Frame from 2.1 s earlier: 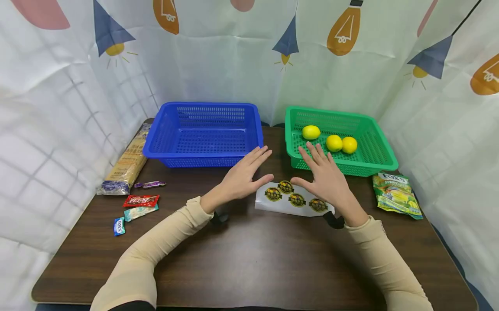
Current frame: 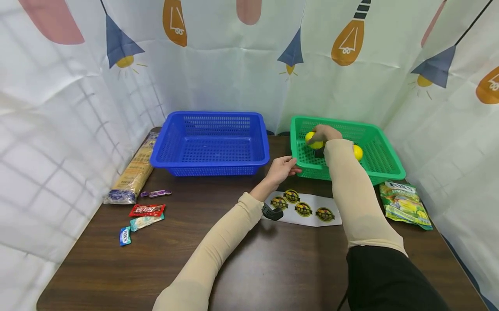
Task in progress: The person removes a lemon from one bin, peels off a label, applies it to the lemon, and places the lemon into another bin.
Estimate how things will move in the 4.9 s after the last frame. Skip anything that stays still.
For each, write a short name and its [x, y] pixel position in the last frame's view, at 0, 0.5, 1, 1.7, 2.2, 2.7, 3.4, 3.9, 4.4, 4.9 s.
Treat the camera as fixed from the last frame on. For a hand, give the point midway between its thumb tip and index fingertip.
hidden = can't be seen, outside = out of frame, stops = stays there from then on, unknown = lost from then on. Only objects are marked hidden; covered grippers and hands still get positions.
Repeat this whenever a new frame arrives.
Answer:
yellow lemon: [314, 140] [313, 108] [295, 183] [281, 232] [278, 234] stops
round black and gold sticker: [292, 196] [292, 196] [292, 196] [292, 196] [292, 196] [291, 196] [289, 193] [283, 231] [277, 233] [279, 234]
left hand: [289, 158] [282, 161] [272, 170] [270, 189] [271, 196] [269, 194] [270, 193] [267, 196] [268, 223] [270, 233]
right hand: [303, 137] [304, 107] [283, 180] [270, 231] [282, 196] [283, 194] [283, 191] [269, 226] stops

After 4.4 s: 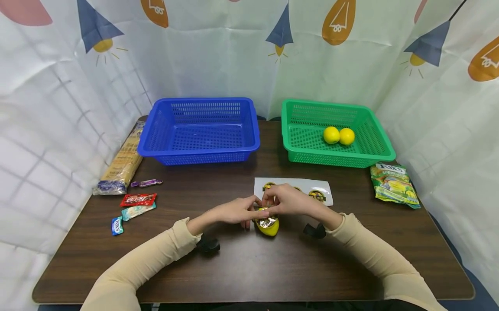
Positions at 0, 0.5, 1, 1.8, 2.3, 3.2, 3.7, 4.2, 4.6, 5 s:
yellow lemon: [267, 224] [268, 223] [267, 209] [269, 199] [269, 198] [264, 205] [248, 169] [223, 116] [212, 129] [212, 131]
round black and gold sticker: [267, 220] [269, 221] [267, 207] [268, 199] [267, 200] [263, 207] [244, 170] [224, 113] [214, 126] [213, 126]
left hand: [258, 211] [260, 220] [260, 204] [264, 196] [267, 198] [259, 203] [242, 168] [218, 114] [205, 128] [206, 126]
right hand: [257, 212] [259, 214] [262, 206] [260, 195] [255, 198] [256, 192] [252, 142] [247, 137] stops

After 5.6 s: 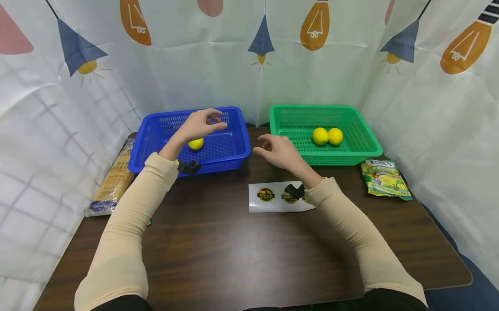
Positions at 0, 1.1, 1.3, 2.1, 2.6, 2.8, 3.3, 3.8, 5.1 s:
yellow lemon: [320, 136] [320, 136] [320, 136] [320, 136] [320, 136] [320, 136] [313, 140] [297, 119] [268, 238]
left hand: [216, 119] [267, 190] [268, 179] [273, 150] [272, 152] [272, 153] [274, 155] [268, 165] [250, 201]
right hand: [248, 146] [281, 197] [284, 192] [304, 118] [309, 113] [310, 127] [306, 138] [287, 123] [257, 227]

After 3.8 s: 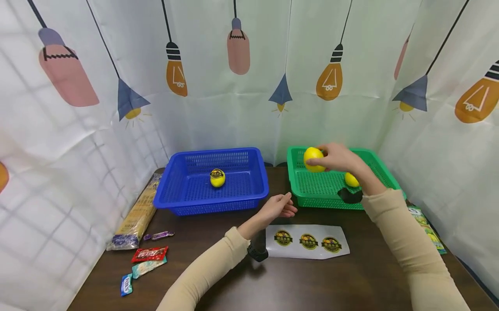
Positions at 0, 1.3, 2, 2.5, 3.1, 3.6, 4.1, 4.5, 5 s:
yellow lemon: [314, 160] [288, 276] [304, 260] [304, 260] [304, 260] [299, 260] [298, 258] [296, 255] [295, 258]
round black and gold sticker: [283, 238] [283, 238] [284, 227] [285, 224] [303, 251] [301, 258] [298, 258] [297, 251] [295, 257]
white sticker backing sheet: [307, 241] [307, 241] [305, 231] stops
left hand: [286, 201] [268, 237] [270, 227] [268, 223] [282, 233] [293, 254] [294, 258] [294, 256] [292, 262]
right hand: [304, 162] [275, 265] [277, 224] [282, 223] [294, 246] [291, 250] [292, 250] [290, 247] [287, 253]

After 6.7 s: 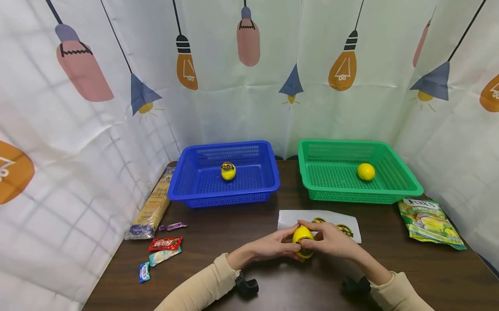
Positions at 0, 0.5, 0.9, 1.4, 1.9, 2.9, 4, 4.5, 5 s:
yellow lemon: [303, 242] [301, 240] [297, 240] [251, 161] [245, 172] stops
round black and gold sticker: [304, 250] [301, 245] [297, 245] [250, 163] [247, 170] [241, 175] stops
left hand: [299, 238] [303, 242] [296, 242] [248, 164] [240, 174] [254, 157] [297, 213] [301, 190] [304, 191]
right hand: [293, 235] [291, 231] [291, 224] [278, 180] [263, 184] [275, 186] [294, 249] [316, 215] [345, 150]

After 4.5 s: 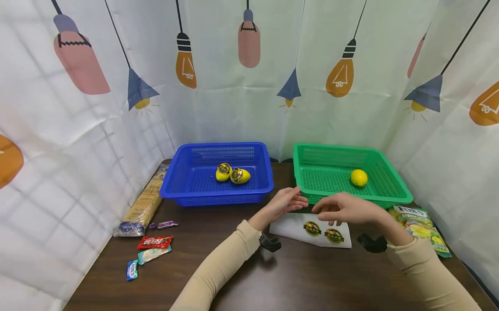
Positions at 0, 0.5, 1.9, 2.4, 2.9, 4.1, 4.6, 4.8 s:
yellow lemon: [359, 178] [359, 178] [339, 150] [296, 242] [288, 266] [292, 262] stops
round black and gold sticker: [312, 229] [312, 229] [312, 229] [312, 229] [312, 229] [303, 216] [296, 258] [294, 258]
white sticker backing sheet: [310, 230] [310, 230] [310, 230] [307, 224] [305, 224] stops
left hand: [295, 193] [298, 194] [298, 192] [291, 212] [290, 217] [286, 214] [284, 211] [280, 221]
right hand: [309, 217] [339, 155] [329, 148] [284, 245] [274, 272] [297, 217] [283, 254] [279, 255]

